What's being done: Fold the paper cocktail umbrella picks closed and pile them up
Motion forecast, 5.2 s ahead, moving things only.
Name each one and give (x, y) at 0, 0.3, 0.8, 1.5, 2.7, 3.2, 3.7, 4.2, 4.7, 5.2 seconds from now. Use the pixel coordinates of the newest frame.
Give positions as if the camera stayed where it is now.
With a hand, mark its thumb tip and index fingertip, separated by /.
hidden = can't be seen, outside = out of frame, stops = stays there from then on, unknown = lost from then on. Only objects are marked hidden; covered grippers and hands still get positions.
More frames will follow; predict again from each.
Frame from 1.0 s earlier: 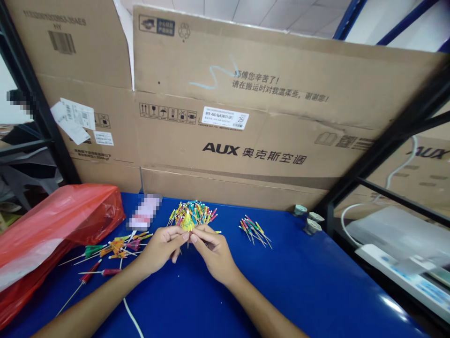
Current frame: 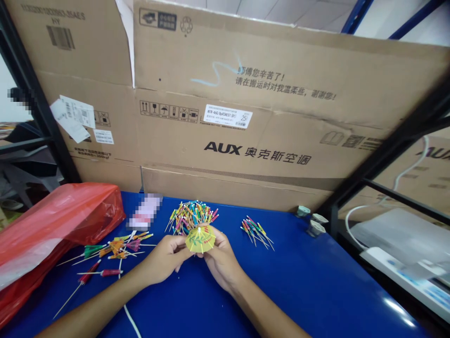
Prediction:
yellow paper cocktail umbrella: (200, 238) (199, 236) (198, 237) (199, 230) (181, 229) (184, 232) (191, 247) stops
left hand: (196, 246)/(196, 255) (197, 249)/(198, 255) (196, 249)/(198, 254) (186, 230)/(190, 233) (186, 233)/(181, 235) (188, 238)/(183, 239) (194, 255)/(190, 253) stops
right hand: (199, 238)/(197, 230) (199, 237)/(195, 231) (200, 237)/(194, 234) (198, 235)/(194, 233) (198, 241)/(191, 240) (200, 247)/(200, 249) (200, 240)/(196, 242) (199, 238)/(195, 239) (196, 243)/(194, 241) (195, 246)/(194, 243)

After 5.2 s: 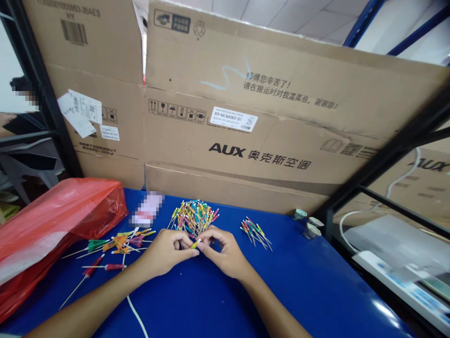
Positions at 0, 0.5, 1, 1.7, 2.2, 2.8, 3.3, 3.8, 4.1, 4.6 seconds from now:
yellow paper cocktail umbrella: (195, 244) (195, 243) (201, 238) (202, 234) (199, 237) (201, 233) (200, 233) (200, 231) (201, 232) (222, 219)
left hand: (197, 252)/(193, 251) (197, 251)/(192, 250) (200, 250)/(202, 250) (199, 248)/(199, 252) (199, 250)/(195, 255) (198, 247)/(193, 253) (198, 248)/(193, 252) (197, 245)/(191, 249) (196, 246)/(190, 252) (195, 243)/(196, 237)
right hand: (199, 243)/(198, 241) (198, 241)/(197, 240) (204, 234)/(204, 233) (206, 227)/(203, 230) (201, 235)/(199, 242) (197, 238)/(198, 242) (198, 234)/(199, 240) (200, 237)/(198, 238) (197, 236)/(197, 243) (218, 220)/(214, 222)

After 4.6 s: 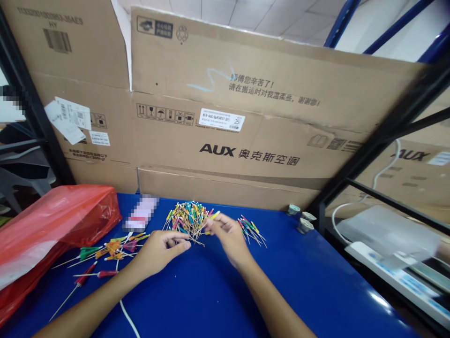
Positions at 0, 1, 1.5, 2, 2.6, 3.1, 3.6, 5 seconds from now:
yellow paper cocktail umbrella: (212, 219) (224, 214) (228, 212) (228, 212) (228, 212) (228, 212) (228, 212) (234, 216)
yellow paper cocktail umbrella: hidden (210, 234) (215, 232) (199, 243) (198, 242) (193, 242) (193, 243) (188, 236)
left hand: (189, 243)/(189, 238) (185, 238)/(186, 240) (186, 239)/(188, 236) (189, 247)/(193, 249) (189, 245)/(192, 248) (187, 245)/(190, 247) (186, 245)/(189, 248) (183, 240)/(181, 246)
right hand: (209, 219)/(206, 222) (211, 235)/(208, 231) (214, 234)/(211, 235) (197, 246)/(194, 244) (196, 244)/(193, 242) (201, 241)/(200, 241) (202, 241)/(201, 241) (226, 220)/(231, 225)

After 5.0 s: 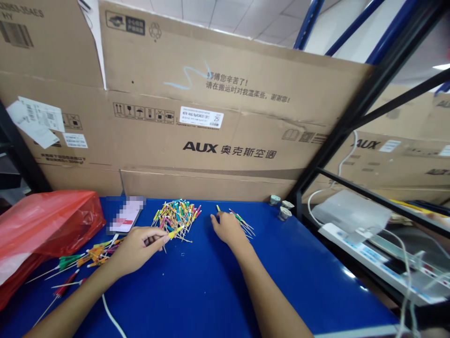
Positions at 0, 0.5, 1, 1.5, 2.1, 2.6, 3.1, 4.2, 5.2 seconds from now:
left hand: (168, 237)/(168, 244) (168, 235)/(169, 239) (176, 239)/(178, 239) (173, 235)/(175, 238) (176, 239)/(178, 243) (173, 234)/(175, 240) (172, 234)/(176, 241) (176, 240)/(176, 248) (176, 237)/(179, 246)
right hand: (212, 214)/(218, 219) (221, 207)/(224, 214) (178, 233)/(179, 237) (185, 229)/(186, 236) (180, 232)/(180, 235) (184, 231)/(187, 237) (183, 231)/(184, 236) (175, 237)/(174, 236) (180, 231)/(179, 233)

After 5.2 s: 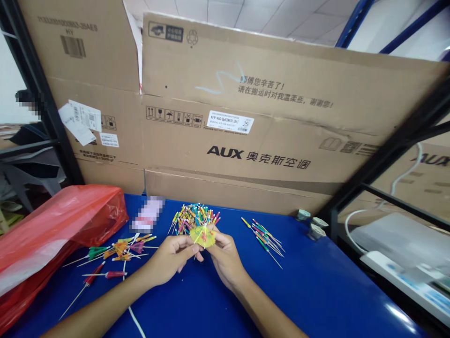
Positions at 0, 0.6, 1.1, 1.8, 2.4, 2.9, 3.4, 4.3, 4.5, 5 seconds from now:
yellow paper cocktail umbrella: (203, 236) (193, 237) (187, 234) (188, 234) (193, 246) (195, 249) (195, 249) (195, 249) (193, 249) (190, 249)
left hand: (198, 245)/(200, 254) (186, 227)/(191, 223) (194, 239)/(194, 241) (193, 240)/(190, 242) (197, 254)/(193, 251) (198, 257)/(192, 255) (197, 256)/(193, 254) (198, 252)/(192, 253) (198, 252)/(191, 254) (196, 248)/(187, 256)
right hand: (204, 239)/(202, 241) (196, 241)/(193, 244) (192, 250)/(191, 255) (208, 263)/(204, 268) (208, 242)/(205, 245) (206, 245)/(202, 244) (201, 247)/(201, 245) (198, 252)/(195, 237) (198, 247)/(197, 242) (195, 246)/(194, 244)

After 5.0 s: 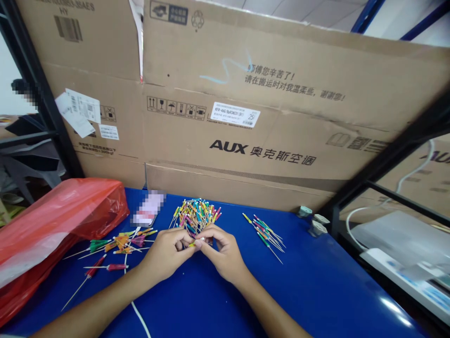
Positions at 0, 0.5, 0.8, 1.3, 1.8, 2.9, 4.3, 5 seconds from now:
yellow paper cocktail umbrella: (193, 244) (206, 233) (204, 232) (205, 229) (202, 229) (221, 217) hidden hidden
left hand: (198, 243)/(189, 250) (201, 244)/(203, 254) (201, 245)/(201, 252) (200, 242)/(201, 247) (199, 241)/(199, 247) (200, 241)/(201, 233) (199, 240)/(199, 242) (198, 239)/(198, 241)
right hand: (198, 240)/(197, 238) (210, 227)/(208, 231) (206, 229)/(200, 230) (210, 229)/(206, 223) (201, 235)/(197, 237) (224, 216)/(218, 215) (218, 231)/(211, 227) (226, 232)/(223, 230)

